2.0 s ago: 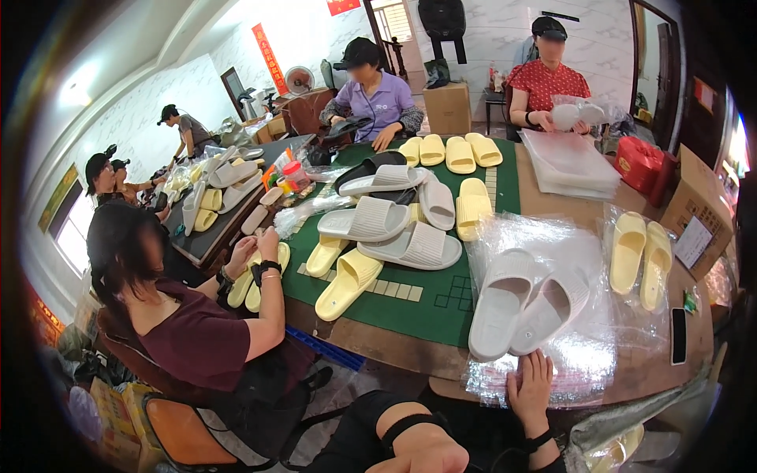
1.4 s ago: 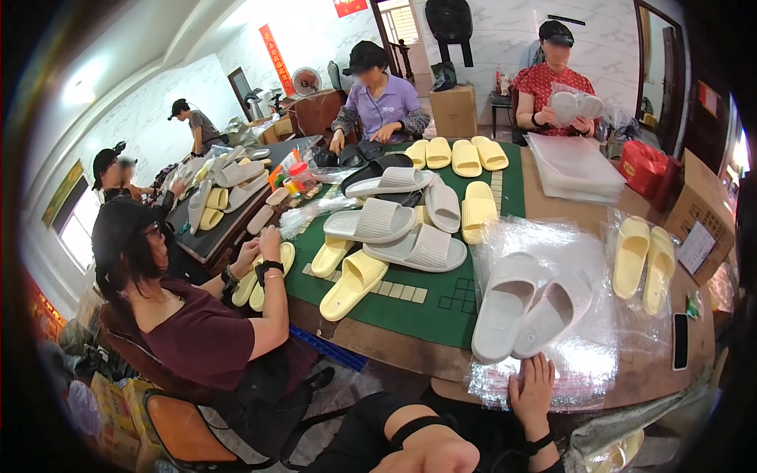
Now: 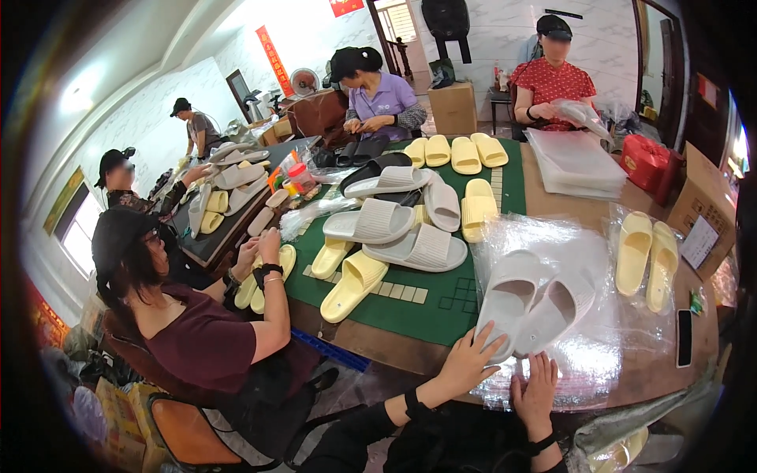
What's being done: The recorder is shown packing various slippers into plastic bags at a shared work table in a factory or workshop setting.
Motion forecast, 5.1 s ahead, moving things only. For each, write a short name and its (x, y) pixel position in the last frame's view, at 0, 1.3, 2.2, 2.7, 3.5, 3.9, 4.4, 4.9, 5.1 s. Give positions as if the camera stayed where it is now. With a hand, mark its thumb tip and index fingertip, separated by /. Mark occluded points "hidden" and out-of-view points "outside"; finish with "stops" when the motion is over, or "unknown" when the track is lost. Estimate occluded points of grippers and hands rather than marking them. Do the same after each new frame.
pair of gray slippers: (532, 306) (541, 316) (568, 314) (568, 314) (558, 375) (550, 408) (522, 421) (514, 428) (510, 438)
clear plastic bag: (563, 349) (563, 349) (563, 349) (563, 349) (563, 349) (563, 349) (563, 349) (563, 349) (550, 306)
left hand: (496, 367)/(507, 335) (507, 382)/(524, 360) (523, 381)/(518, 357) (522, 381)/(519, 358) (519, 376)/(525, 358) (511, 361)/(515, 345) (512, 367)/(511, 342) (510, 360)/(515, 343) (505, 360)/(513, 345)
right hand: (517, 380)/(533, 356) (547, 359)/(552, 354) (592, 356)/(603, 333) (554, 324)/(564, 305) (571, 402)/(569, 378) (567, 438)/(555, 421) (555, 451)/(539, 434) (546, 451)/(533, 439) (543, 457)/(529, 444)

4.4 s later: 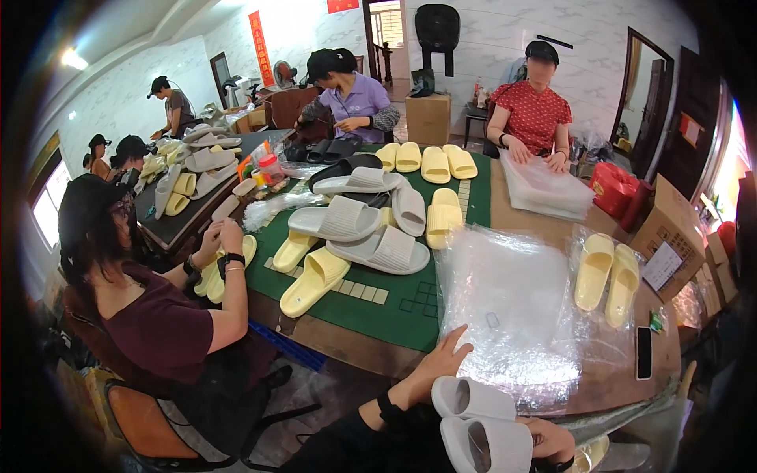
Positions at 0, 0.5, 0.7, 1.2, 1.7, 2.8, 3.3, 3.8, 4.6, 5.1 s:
pair of gray slippers: (481, 426) (475, 431) (483, 432) (500, 411) (524, 388) (527, 329) (514, 328) (504, 326) (503, 305) (503, 305)
clear plastic bag: (511, 315) (511, 315) (510, 315) (513, 311) (512, 309) (520, 316) (503, 318) (498, 320) (489, 321) (491, 321)
left hand: (470, 373)/(470, 348) (468, 365)/(474, 350) (463, 365)/(472, 352) (467, 362)/(471, 348) (473, 360)/(480, 345) (491, 413)/(501, 383) (447, 344)/(472, 345) (440, 342)/(473, 345) (458, 378)/(463, 364) (462, 383)/(458, 363)
right hand: (518, 454)/(500, 438) (509, 454)/(494, 443) (506, 459)/(491, 447) (512, 460)/(502, 431) (524, 419)/(526, 401) (502, 366)/(518, 356) (485, 342)/(501, 341) (470, 388)/(491, 357) (492, 391)/(505, 359) (500, 380)/(518, 356)

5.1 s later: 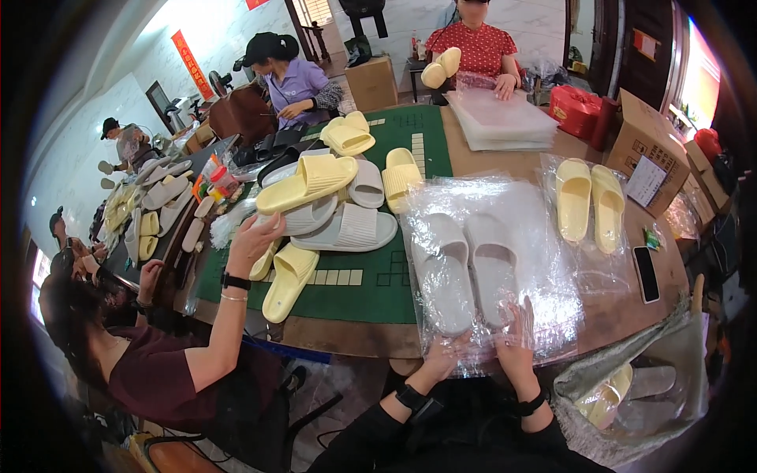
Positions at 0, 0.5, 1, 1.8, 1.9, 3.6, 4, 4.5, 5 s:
left hand: (463, 343)/(454, 322) (464, 337)/(468, 322) (463, 340)/(464, 329) (458, 336)/(456, 322) (455, 334)/(456, 322) (458, 338)/(461, 322) (460, 340)/(464, 322) (458, 336)/(461, 323) (468, 339)/(470, 317)
right hand: (500, 332)/(512, 304) (476, 332)/(480, 328) (457, 338)/(461, 336) (450, 333)/(456, 327) (451, 332)/(456, 326) (464, 326)/(472, 315) (455, 338)/(456, 329) (450, 342)/(455, 332) (468, 376)/(474, 357)

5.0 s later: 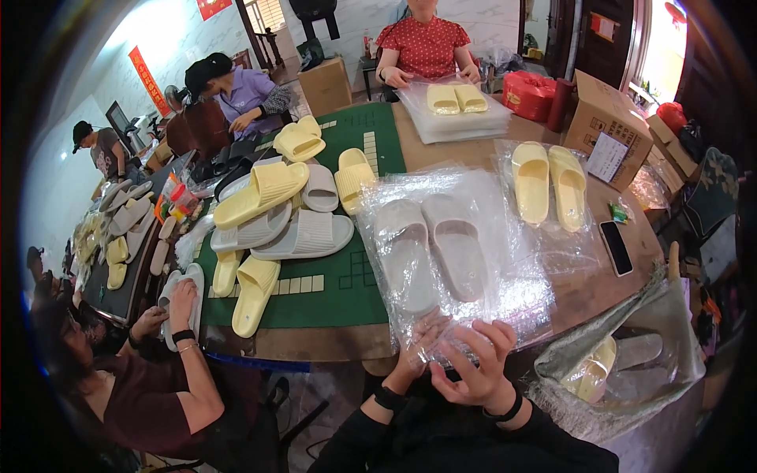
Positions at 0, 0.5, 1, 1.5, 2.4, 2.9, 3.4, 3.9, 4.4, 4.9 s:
pair of gray slippers: (428, 251) (428, 251) (431, 254) (432, 257) (529, 241) (688, 310) (620, 366) hidden hidden hidden
clear plastic bag: (433, 263) (435, 263) (433, 263) (434, 264) (536, 248) (675, 315) (619, 367) hidden hidden hidden
left hand: (439, 333)/(438, 311) (434, 332)/(436, 310) (431, 332)/(434, 315) (434, 336)/(441, 325) (434, 333)/(441, 326) (442, 341)/(451, 335) (449, 350)/(453, 344) (473, 345)/(475, 337) (468, 351)/(474, 338) (467, 352)/(471, 340)
right hand: (439, 371)/(441, 352) (461, 331)/(457, 317) (445, 341)/(445, 335) (445, 347)/(442, 307) (561, 278)/(566, 268) (645, 337)/(656, 338) (593, 352)/(588, 344) (478, 324)/(497, 293) (454, 325)/(444, 324) (453, 327)/(444, 327)

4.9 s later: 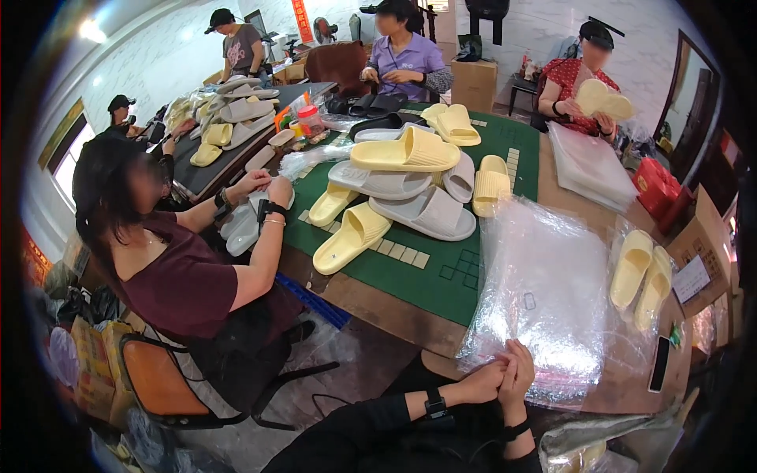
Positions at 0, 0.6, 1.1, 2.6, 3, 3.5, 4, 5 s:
pair of yellow slippers: (405, 151) (405, 151) (404, 154) (506, 268) stops
left hand: (507, 388)/(517, 379) (477, 294)/(484, 277) (428, 192)/(429, 171) (522, 359)/(542, 336) unknown
right hand: (514, 360)/(504, 356) (505, 357)/(506, 347) (501, 356)/(504, 347) (486, 358)/(494, 347) (518, 356)/(529, 346) (635, 334)/(648, 339) (642, 321)/(640, 319) unknown

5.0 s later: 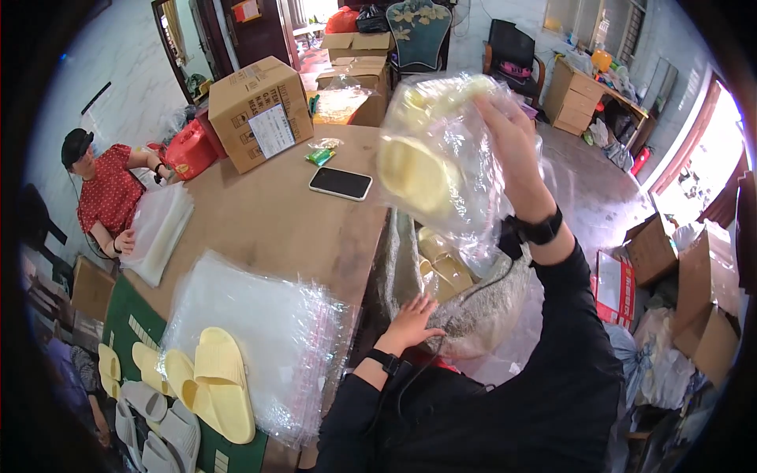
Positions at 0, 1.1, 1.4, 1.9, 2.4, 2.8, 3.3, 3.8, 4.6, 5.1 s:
bagged pair of yellow slippers: (438, 154) (438, 262) (436, 262) (423, 269) stops
left hand: (441, 331)/(430, 296) (428, 332)/(427, 332) (433, 326)/(438, 322) unknown
right hand: (477, 99)/(471, 96) (437, 217)/(435, 202) (427, 201)/(425, 179) (318, 397)/(302, 389) (321, 415)/(300, 409) outside outside (208, 360)/(196, 356) (237, 447)/(214, 453) (240, 410)/(219, 405)

